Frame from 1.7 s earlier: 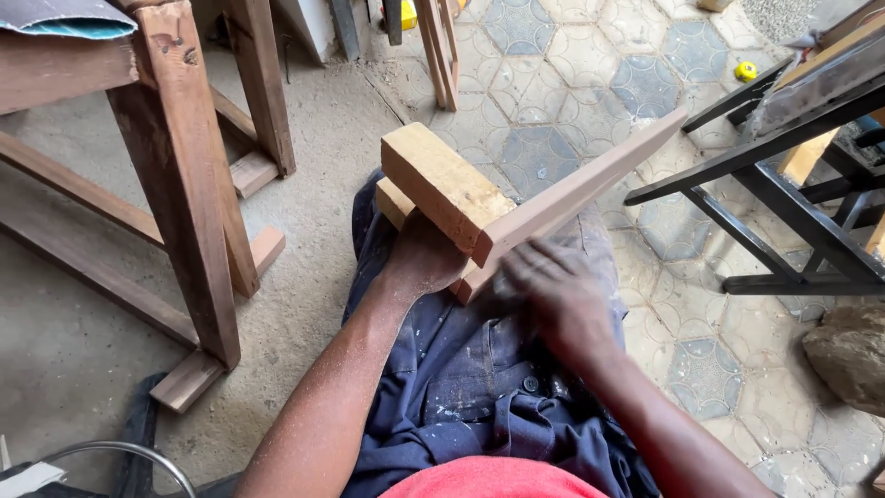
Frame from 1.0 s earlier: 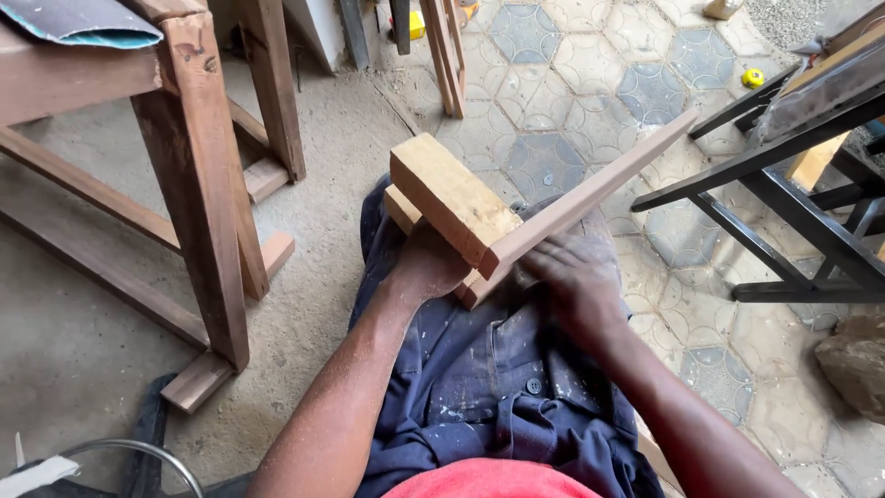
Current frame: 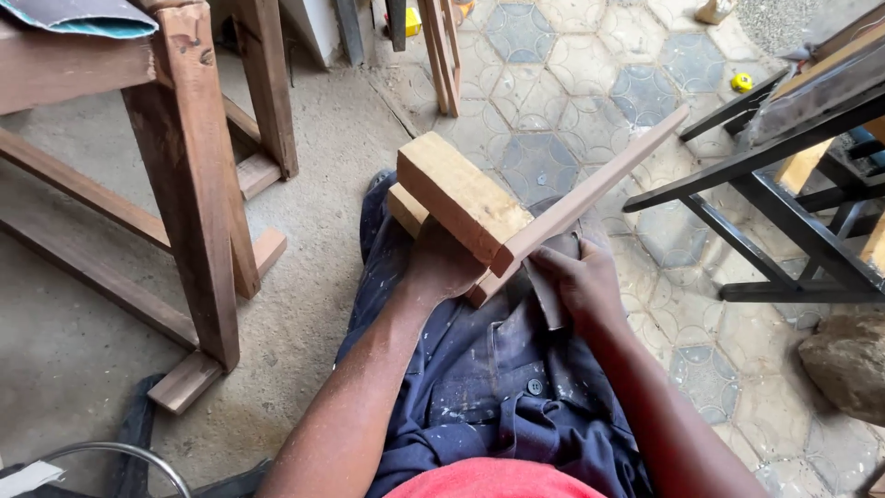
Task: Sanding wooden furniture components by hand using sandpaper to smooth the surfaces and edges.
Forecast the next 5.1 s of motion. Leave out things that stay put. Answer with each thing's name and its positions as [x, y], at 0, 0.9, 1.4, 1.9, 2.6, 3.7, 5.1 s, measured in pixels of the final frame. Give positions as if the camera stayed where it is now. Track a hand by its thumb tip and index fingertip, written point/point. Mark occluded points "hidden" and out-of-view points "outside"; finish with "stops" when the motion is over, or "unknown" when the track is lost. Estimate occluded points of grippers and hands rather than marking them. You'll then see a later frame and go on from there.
V-shaped wooden piece with two blocks: [548, 224] [541, 227] [536, 209] [532, 200] [533, 210] [531, 218] [536, 227]
folded sandpaper piece: [550, 284] [499, 316] [619, 243] [565, 236] [485, 293] [545, 266] [525, 291]
left hand: [488, 239]/[482, 242] [483, 234]/[473, 231] [487, 225]/[472, 247] [489, 221]/[472, 237] [485, 227]/[469, 234] [481, 239]/[468, 234] [485, 237]/[476, 224]
right hand: [525, 251]/[545, 254] [470, 293]/[488, 293] [611, 219]/[622, 225] [568, 259]/[564, 219] [504, 322]/[474, 281] [557, 277]/[533, 250] [497, 252]/[524, 266]

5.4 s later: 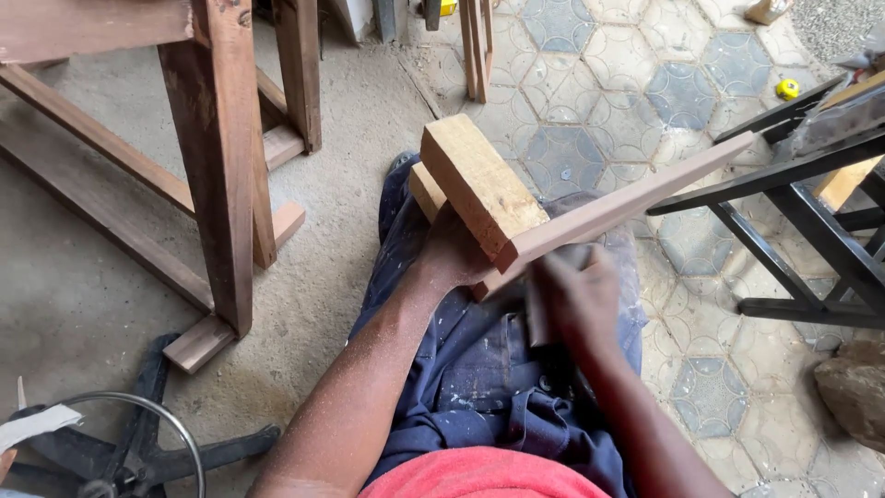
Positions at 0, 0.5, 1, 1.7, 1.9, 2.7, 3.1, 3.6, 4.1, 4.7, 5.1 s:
V-shaped wooden piece with two blocks: [567, 228] [562, 226] [563, 226] [564, 224] [570, 222] [565, 217] [570, 219] [559, 216] [560, 221] [538, 216] [536, 225]
folded sandpaper piece: [545, 297] [542, 295] [540, 292] [570, 274] [533, 298] [525, 296] [520, 295] [558, 264] [590, 239] [607, 252] [599, 257]
left hand: [513, 231]/[503, 216] [509, 236]/[500, 219] [505, 236]/[497, 220] [502, 241]/[493, 225] [506, 238]/[498, 222] [508, 240]/[497, 222] [505, 242]/[496, 225] [500, 246]/[490, 213] [554, 285]/[536, 226] [526, 268]/[518, 235] [535, 266]/[516, 238]
right hand: [523, 253]/[547, 266] [532, 246]/[552, 262] [535, 239]/[557, 256] [565, 230]/[587, 251] [513, 251]/[543, 262] [571, 258]/[556, 232] [533, 307]/[499, 277] [564, 262]/[551, 224] [588, 252]/[586, 213] [599, 275]/[615, 225] [593, 278]/[601, 232]

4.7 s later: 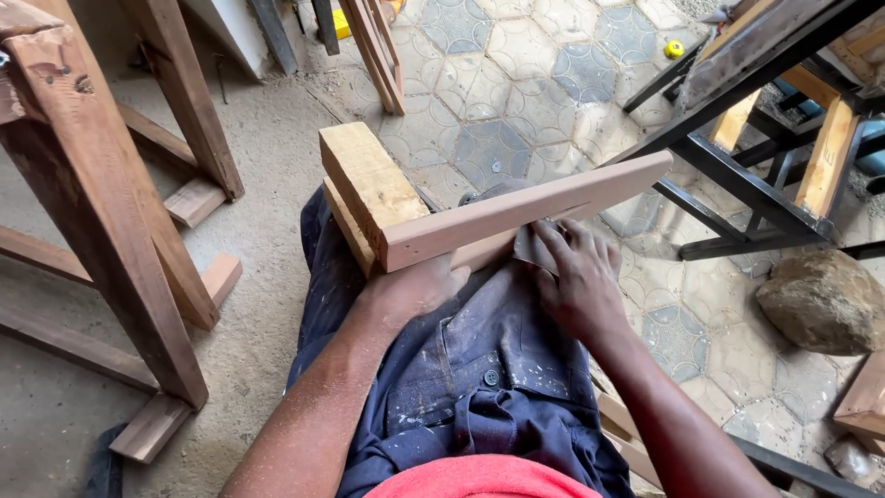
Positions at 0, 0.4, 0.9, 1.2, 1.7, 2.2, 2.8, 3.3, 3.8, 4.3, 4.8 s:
folded sandpaper piece: [534, 246] [523, 254] [482, 270] [502, 264] [473, 269] [513, 250] [466, 273] [492, 261] [522, 251] [444, 290] [538, 247]
left hand: [467, 277]/[454, 246] [474, 274]/[453, 249] [440, 266]/[425, 246] [457, 269]/[437, 243] [455, 275]/[433, 249] [446, 280]/[419, 255] [437, 278]/[413, 243] [439, 282]/[415, 245] [436, 283]/[418, 244] [411, 294]/[401, 260] [429, 290]/[404, 262]
right hand: [532, 269]/[535, 219] [520, 276]/[522, 229] [482, 300]/[478, 250] [494, 293]/[493, 254] [472, 302]/[469, 252] [497, 271]/[515, 235] [466, 317]/[472, 252] [489, 293]/[493, 246] [500, 267]/[526, 227] [442, 328]/[453, 263] [531, 285]/[544, 231]

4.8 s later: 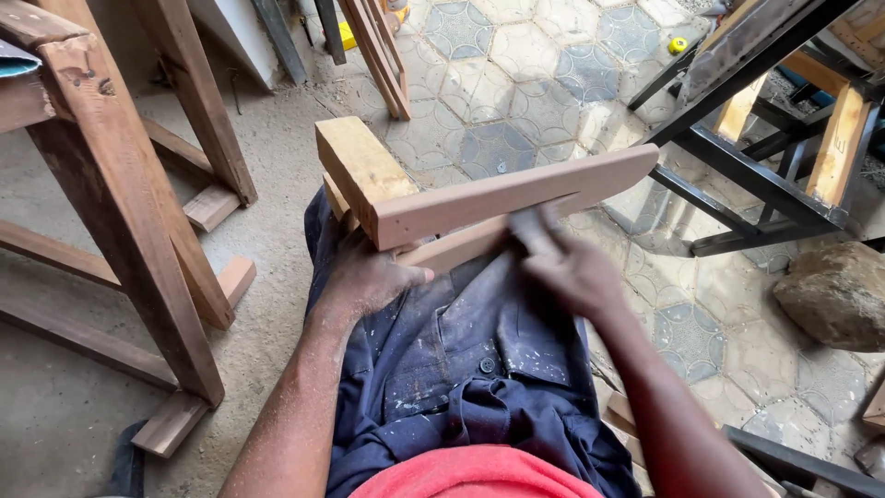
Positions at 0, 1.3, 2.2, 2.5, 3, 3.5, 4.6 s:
V-shaped wooden piece with two blocks: [458, 206] [474, 169] [491, 167] [487, 157] [486, 150] [488, 157] [486, 177]
folded sandpaper piece: [532, 232] [433, 260] [486, 231] [470, 232] [431, 246] [456, 231] [483, 233]
left hand: [428, 279]/[404, 253] [433, 202]/[443, 217] [430, 192]/[443, 203] [430, 180]/[430, 194] [423, 181]/[440, 196] [435, 177]/[429, 205] [417, 193]/[410, 211]
right hand: [526, 269]/[539, 217] [463, 303]/[440, 223] [470, 241]/[498, 195] [452, 247]/[477, 191] [412, 280]/[436, 211] [465, 247]/[453, 200] [497, 234]/[478, 209]

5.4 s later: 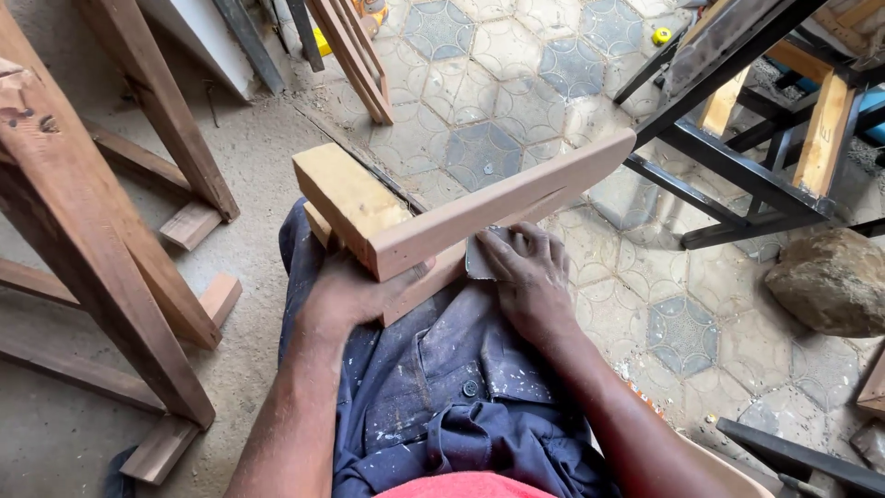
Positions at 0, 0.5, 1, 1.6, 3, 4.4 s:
V-shaped wooden piece with two blocks: [451, 224] [445, 222] [430, 204] [434, 174] [444, 169] [466, 191]
folded sandpaper piece: [483, 256] [520, 228] [527, 231] [550, 240] [558, 247] [480, 257]
left hand: [426, 263]/[380, 260] [464, 260]/[452, 269] [441, 252]/[434, 271] [485, 194]/[440, 246] [507, 183]/[446, 246] [456, 169]/[466, 160]
right hand: [498, 273]/[480, 234] [521, 248]/[527, 212] [532, 251]/[531, 211] [552, 269]/[556, 233] [571, 262]/[551, 233] [508, 278]/[482, 238]

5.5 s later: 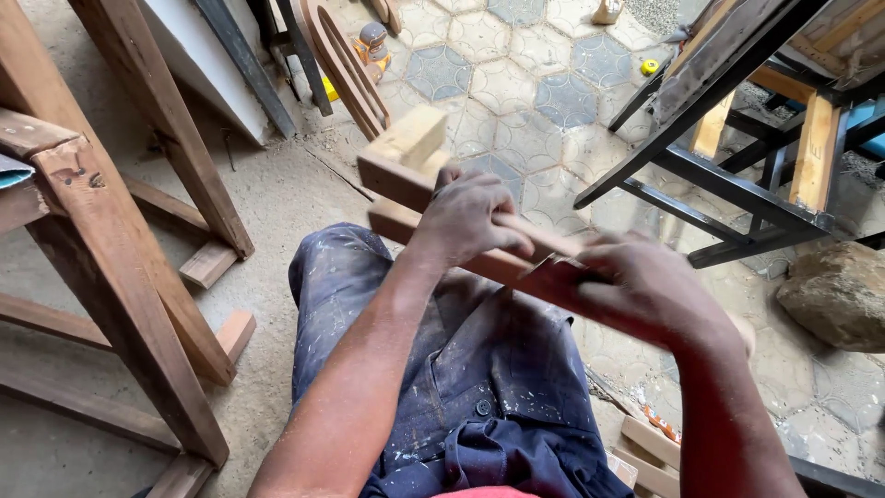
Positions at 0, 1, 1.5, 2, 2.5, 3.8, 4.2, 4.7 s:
V-shaped wooden piece with two blocks: [484, 232] [488, 219] [509, 244] [505, 226] [503, 220] stops
folded sandpaper piece: [550, 270] [634, 296] [522, 272] [523, 258] [502, 289] [546, 254] [537, 241] [466, 276]
left hand: [534, 255]/[508, 226] [480, 242]/[515, 218] [460, 260]/[479, 248] [464, 242]/[474, 227] [469, 233]/[480, 217] [466, 238]/[470, 223] stops
right hand: [557, 288]/[567, 288] [631, 291]/[637, 279] [540, 295]/[523, 264] [545, 276]/[520, 243] [514, 310]/[496, 298] [531, 231]/[559, 249] [548, 263]/[538, 228] [473, 284]/[463, 271]

